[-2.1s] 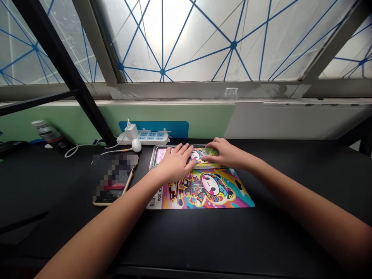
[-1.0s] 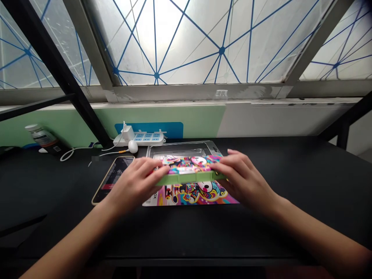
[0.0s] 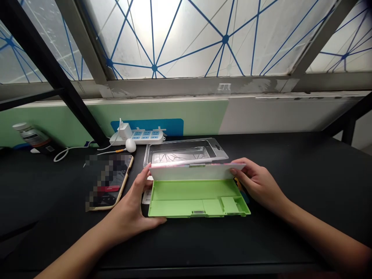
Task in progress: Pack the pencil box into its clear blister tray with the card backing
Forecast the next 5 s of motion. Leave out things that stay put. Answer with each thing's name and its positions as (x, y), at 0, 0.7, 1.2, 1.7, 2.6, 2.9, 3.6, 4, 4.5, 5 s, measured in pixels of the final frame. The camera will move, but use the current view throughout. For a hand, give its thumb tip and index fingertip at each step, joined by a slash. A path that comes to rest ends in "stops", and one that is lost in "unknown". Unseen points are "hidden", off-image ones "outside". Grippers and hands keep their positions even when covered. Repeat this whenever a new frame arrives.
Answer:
left hand: (158, 213)/(147, 167) (161, 220)/(158, 168) (160, 220)/(151, 166) (159, 213)/(143, 164) (153, 195)/(154, 171) (159, 205)/(157, 174) (161, 208)/(152, 164) (162, 206)/(164, 179) (158, 210)/(156, 174) (150, 196)/(155, 171)
right hand: (230, 170)/(229, 171) (230, 192)/(224, 163) (231, 211)/(225, 166) (233, 208)/(232, 160) (232, 186)/(230, 171) (229, 181)/(226, 170) (188, 175)/(187, 177) (192, 170)/(188, 173) (240, 238)/(228, 217) (242, 210)/(231, 170)

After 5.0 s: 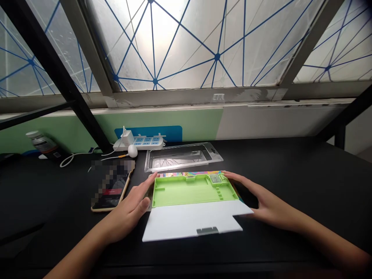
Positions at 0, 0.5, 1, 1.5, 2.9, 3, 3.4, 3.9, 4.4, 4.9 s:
colorful cartoon pencil box with green interior: (195, 194) (196, 191) (184, 145) (183, 155) (174, 156) (174, 156) (174, 156) (175, 161) (176, 162) (172, 166)
colorful printed card backing: (190, 186) (190, 186) (190, 186) (190, 186) (188, 189) (188, 189) (198, 201) (222, 167) (232, 161) (241, 162)
left hand: (150, 197)/(154, 174) (159, 209)/(150, 169) (169, 155)/(149, 131) (166, 163)/(153, 144) (152, 173)/(165, 160) (151, 173)/(167, 157) (153, 172)/(168, 160) (161, 168)/(170, 160) (173, 170)/(174, 161) (175, 170)/(173, 166)
right hand: (236, 211)/(225, 173) (233, 206)/(225, 174) (214, 154)/(212, 136) (208, 160)/(207, 147) (198, 179)/(201, 175) (197, 179)/(200, 173) (202, 174)/(211, 174) (219, 150)/(222, 151) (216, 170)/(200, 161) (236, 170)/(214, 162)

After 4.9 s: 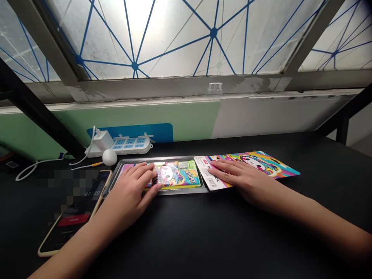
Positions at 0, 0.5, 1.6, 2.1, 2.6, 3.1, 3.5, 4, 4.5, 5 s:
colorful cartoon pencil box with green interior: (159, 175) (160, 175) (160, 175) (163, 180) (173, 185) (181, 186) (181, 186) hidden hidden hidden
clear plastic blister tray: (164, 176) (166, 176) (165, 176) (167, 180) (177, 186) (184, 187) (184, 187) hidden hidden hidden
colorful printed card backing: (245, 169) (243, 166) (243, 163) (243, 175) (241, 183) (246, 184) (227, 185) (188, 188) (191, 185) (190, 188)
left hand: (160, 185)/(159, 177) (160, 185)/(164, 168) (161, 191)/(163, 170) (171, 199)/(170, 173) (168, 193)/(165, 162) (88, 161)/(126, 151) (87, 161)/(124, 152) (108, 160)/(123, 156) (141, 173)/(136, 160) (137, 167)/(134, 159)
right hand: (238, 178)/(211, 170) (235, 173)/(212, 168) (232, 173)/(211, 167) (222, 185)/(202, 173) (209, 203)/(192, 178) (210, 217)/(198, 179) (179, 227)/(175, 181) (133, 252)/(132, 198) (212, 162)/(210, 161) (212, 168)/(215, 165)

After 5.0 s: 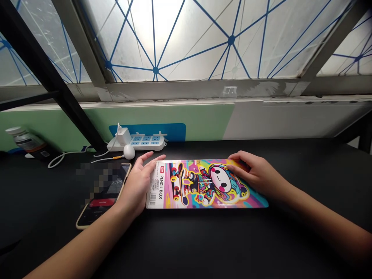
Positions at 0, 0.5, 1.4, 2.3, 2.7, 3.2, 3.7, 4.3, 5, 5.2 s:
colorful cartoon pencil box with green interior: hidden (195, 168) (197, 181) (198, 177) (199, 177) (196, 172) (196, 183) hidden hidden hidden
clear plastic blister tray: hidden (197, 166) (200, 183) (201, 178) (203, 178) (199, 173) (198, 186) hidden hidden hidden
colorful printed card backing: (205, 184) (197, 181) (201, 200) (201, 192) (202, 182) (197, 163) (197, 172) (200, 179) (222, 180) (222, 180)
left hand: (158, 161)/(154, 154) (144, 151)/(148, 171) (178, 196)/(178, 169) (175, 190)/(178, 159) (174, 189)/(182, 159) (174, 176)/(164, 149) (172, 183)/(174, 185) (182, 196)/(186, 190) (172, 173)/(169, 159) (174, 174)/(168, 160)
right hand: (228, 166)/(229, 164) (236, 175)/(245, 172) (230, 203)/(216, 186) (233, 193)/(221, 160) (225, 182)/(224, 156) (232, 178)/(235, 161) (228, 184)/(223, 175) (220, 192)/(210, 179) (217, 206)/(204, 179) (207, 210)/(196, 181)

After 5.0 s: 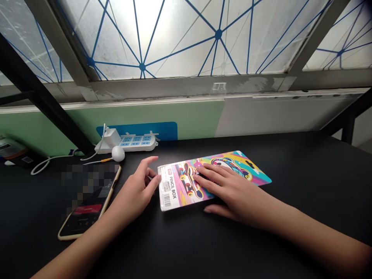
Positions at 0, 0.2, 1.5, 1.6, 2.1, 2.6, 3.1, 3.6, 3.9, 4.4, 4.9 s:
colorful cartoon pencil box with green interior: hidden hidden (173, 179) (165, 179) (162, 179) (162, 176) (174, 170) (177, 170) stops
clear plastic blister tray: hidden hidden (176, 182) (168, 182) (166, 182) (166, 180) (179, 174) stops
colorful printed card backing: (212, 178) (212, 179) (245, 176) (243, 176) (246, 177) (267, 176) (231, 257) (190, 223) stops
left hand: (161, 175)/(159, 160) (163, 175)/(158, 160) (132, 174)/(135, 167) (127, 173)/(131, 166) (166, 188)/(169, 166) (168, 190)/(170, 168) (174, 177)/(180, 163) (174, 181)/(179, 170) stops
right hand: (207, 205)/(194, 178) (197, 210)/(185, 181) (228, 188)/(211, 176) (229, 187)/(210, 177) (226, 188)/(207, 178) (249, 184)/(226, 176) outside/(167, 265) (155, 266)/(143, 236) (153, 265)/(141, 232) (160, 237)/(158, 229) (197, 173)/(193, 161)

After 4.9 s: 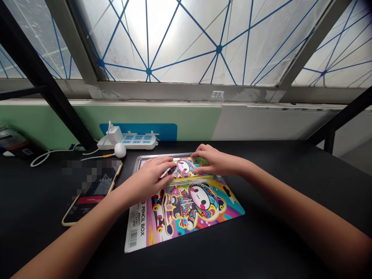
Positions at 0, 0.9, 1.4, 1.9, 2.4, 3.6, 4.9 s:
colorful cartoon pencil box with green interior: (177, 168) (183, 163) (186, 215) (191, 213) (197, 216) (194, 210) (190, 209)
left hand: (172, 175)/(177, 166) (167, 170)/(163, 158) (155, 234)/(166, 215) (160, 232)/(148, 191) (160, 239)/(134, 189) (157, 220)/(148, 198) (162, 235)/(153, 193)
right hand: (194, 171)/(190, 160) (200, 167)/(200, 160) (235, 230)/(222, 225) (229, 228)/(221, 194) (231, 181)/(225, 181) (227, 195)/(227, 193) (196, 188)/(193, 188)

